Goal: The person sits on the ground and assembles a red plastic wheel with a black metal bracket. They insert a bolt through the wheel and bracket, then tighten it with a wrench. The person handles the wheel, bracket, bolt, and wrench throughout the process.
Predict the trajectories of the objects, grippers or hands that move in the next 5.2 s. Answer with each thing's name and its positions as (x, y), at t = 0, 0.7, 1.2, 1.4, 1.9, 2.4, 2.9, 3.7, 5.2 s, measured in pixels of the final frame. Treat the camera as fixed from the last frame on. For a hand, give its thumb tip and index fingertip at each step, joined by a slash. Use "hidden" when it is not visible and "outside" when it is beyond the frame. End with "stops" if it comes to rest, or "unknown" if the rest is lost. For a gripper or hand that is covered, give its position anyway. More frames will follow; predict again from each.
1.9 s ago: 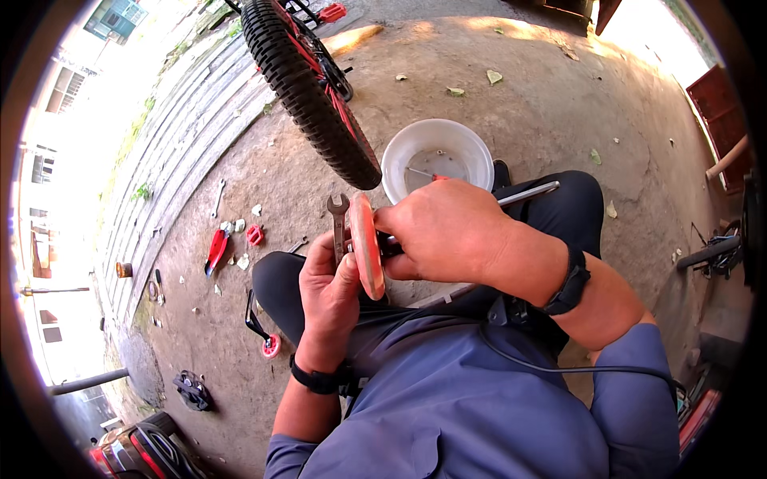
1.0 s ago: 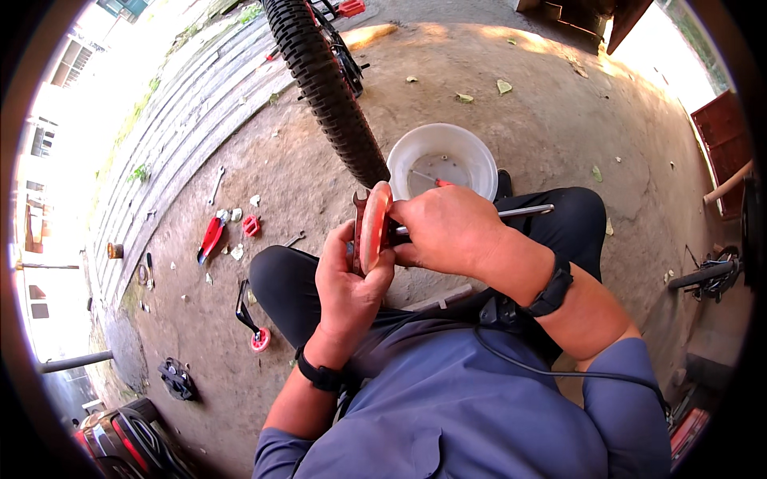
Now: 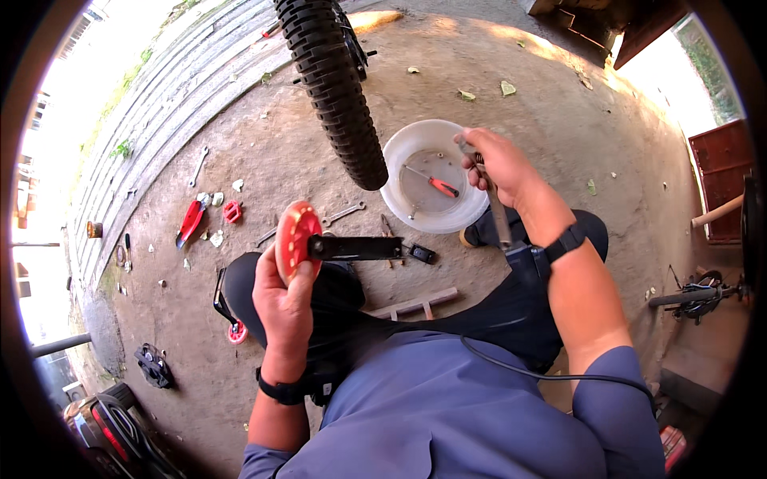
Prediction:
red plastic wheel: (297, 241) (309, 238) (315, 233) (331, 232) (343, 240) (341, 239) (385, 237) (360, 259) (465, 191)
black metal bracket: (356, 248) (360, 237) (366, 232) (383, 234) (359, 242) (357, 242) hidden hidden hidden
rusty open-end wrench: hidden hidden hidden hidden (328, 242) (327, 243) (326, 238) (319, 254) (398, 238)
silver adjustable wrench: (489, 192) (443, 202) (432, 201) (426, 192) stops
steel axle bolt: hidden hidden hidden hidden hidden hidden (374, 238) (336, 256) (457, 188)
left hand: (304, 261)/(290, 237) (313, 252)/(302, 236) (320, 246)/(308, 229) (337, 249)/(324, 229) (354, 261)/(334, 234) (356, 260)/(335, 237) (324, 255)/(321, 244) (337, 265)/(335, 260) (396, 245)/(401, 249)
right hand: (466, 133)/(456, 146) (464, 191)/(462, 187) (459, 184)/(465, 184) (444, 168)/(443, 170) (363, 244)/(365, 248) (361, 244)/(361, 246) (390, 234)/(382, 232) (378, 265)/(372, 258) (477, 184)/(468, 185)

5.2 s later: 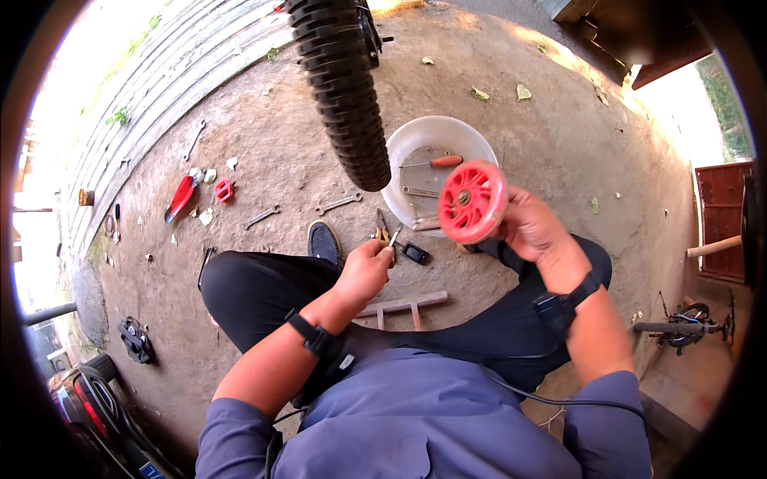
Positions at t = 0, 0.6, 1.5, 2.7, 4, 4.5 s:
red plastic wheel: (472, 202) (514, 161) (485, 166) (464, 156) (455, 159) (451, 159)
rusty open-end wrench: (393, 239) (414, 220) hidden hidden hidden hidden
steel axle bolt: (464, 199) (504, 160) (474, 167) (451, 157) (445, 159) (441, 160)
left hand: (390, 247)/(395, 251) (414, 228)/(411, 222) (494, 215)/(471, 152) (476, 197)/(453, 153) (465, 187)/(445, 156) (461, 187)/(439, 156)
right hand: (486, 197)/(476, 196) (529, 158)/(519, 161) (499, 164)/(489, 165) (485, 158)/(477, 168) (477, 158)/(469, 169) (488, 158)/(475, 155)

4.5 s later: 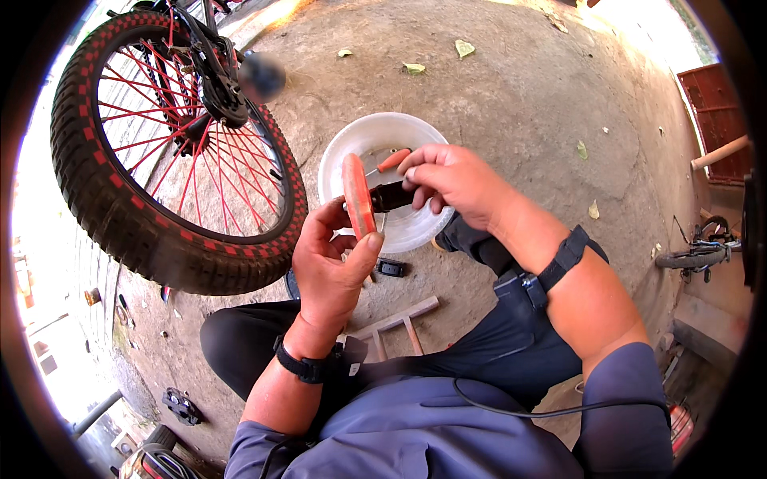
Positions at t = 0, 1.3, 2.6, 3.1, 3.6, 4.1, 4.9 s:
red plastic wheel: (358, 200) (362, 206) (379, 239) (370, 264) (352, 323) (356, 332) (399, 300)
black metal bracket: (391, 195) (397, 205) (443, 174) (273, 296) stops
steel axle bolt: (346, 207) (380, 207) (391, 243) (387, 269) (369, 334) (376, 338) (359, 325)
left hand: (377, 235)/(346, 199) (371, 236)/(351, 205) (315, 261)/(378, 213) (293, 303)/(377, 220) (270, 358)/(381, 253) (323, 330)/(372, 308) (357, 335)/(356, 323)
right hand: (411, 174)/(396, 173) (406, 218)/(398, 198) (428, 183)/(436, 188) (425, 152)/(411, 111) (360, 354)/(358, 237) (352, 367)/(341, 245) (403, 259)/(359, 238)

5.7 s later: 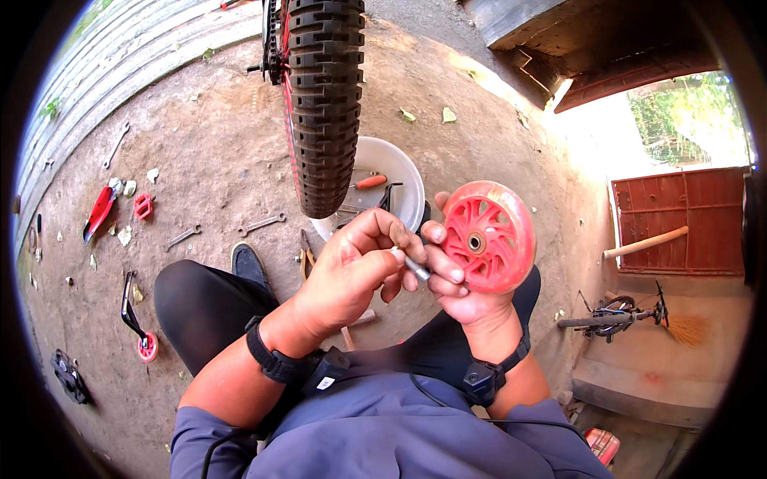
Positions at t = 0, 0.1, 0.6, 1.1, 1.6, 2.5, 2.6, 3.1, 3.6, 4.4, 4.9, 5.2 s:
red plastic wheel: (488, 237) (486, 239) (479, 239) (471, 238) (441, 235) (447, 231) (447, 231) (448, 232) (450, 235) (466, 236) stops
steel axle bolt: (413, 266) (401, 283) (395, 292) (389, 300) (383, 309) hidden hidden hidden hidden hidden hidden hidden
left hand: (405, 246)/(407, 241) (407, 250)/(414, 244) (441, 283)/(457, 244) (433, 282)/(457, 243) (419, 256)/(436, 246) (410, 250)/(427, 238) (409, 250)/(427, 238) (409, 249)/(425, 243) (415, 257)/(430, 240) (421, 265)/(419, 248) (419, 259)/(414, 232) (427, 274)/(421, 261)
right hand: (507, 211)/(444, 199) (501, 216)/(439, 198) (494, 219)/(450, 197) (487, 217)/(442, 194) (479, 227)/(473, 187) (476, 230)/(480, 195) (477, 230)/(477, 196) (474, 231)/(472, 200) (463, 243)/(472, 199) (469, 257)/(499, 190) stops

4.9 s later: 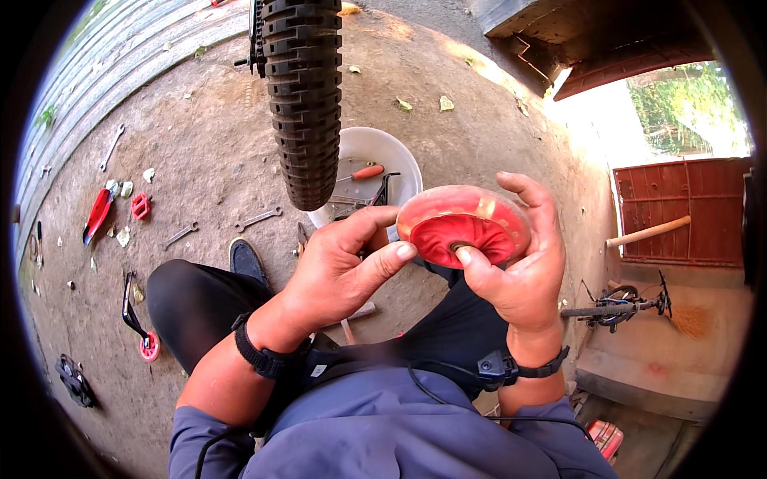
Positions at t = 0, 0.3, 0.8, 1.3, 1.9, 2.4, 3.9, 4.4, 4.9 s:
red plastic wheel: (463, 228) (461, 226) (454, 230) (446, 228) (461, 222) (481, 215) (472, 229) stops
left hand: (411, 251)/(407, 222) (420, 265)/(414, 252) (427, 283)/(428, 259) (430, 291)/(434, 257) (407, 256)/(394, 200) (409, 265)/(397, 182) (411, 262)/(409, 186) (410, 264)/(415, 207) (407, 255)/(405, 209)
right hand: (463, 248)/(500, 178) (464, 245)/(496, 180) (463, 245)/(482, 190) (458, 243)/(474, 188) (463, 244)/(494, 177) (477, 237)/(529, 173) (468, 242)/(531, 179) (469, 250)/(535, 180) (466, 255)/(534, 180)

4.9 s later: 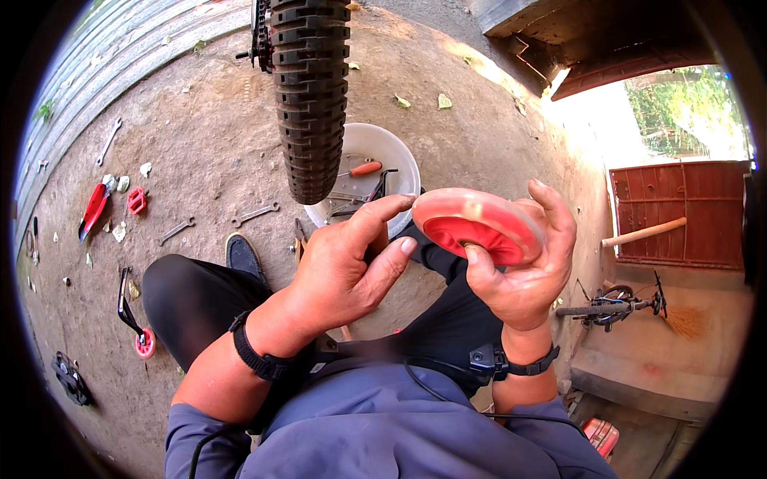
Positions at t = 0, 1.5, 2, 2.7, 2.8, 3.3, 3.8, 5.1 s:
red plastic wheel: (477, 226) (449, 232) (448, 233) (451, 239) (451, 239) (453, 238) (450, 235) (445, 246)
left hand: (408, 249)/(407, 203) (393, 220)/(410, 235) (385, 215)/(409, 235) (390, 218)/(408, 243) (390, 219)/(409, 242) (394, 222)/(408, 244) (405, 234)/(407, 249) (407, 258)/(405, 217)
right hand: (468, 249)/(535, 175) (521, 217)/(464, 191) (476, 244)/(436, 183) (447, 245)/(428, 189) (448, 241)/(428, 193) (434, 254)/(428, 199) (515, 211)/(448, 187) (448, 285)/(430, 228)

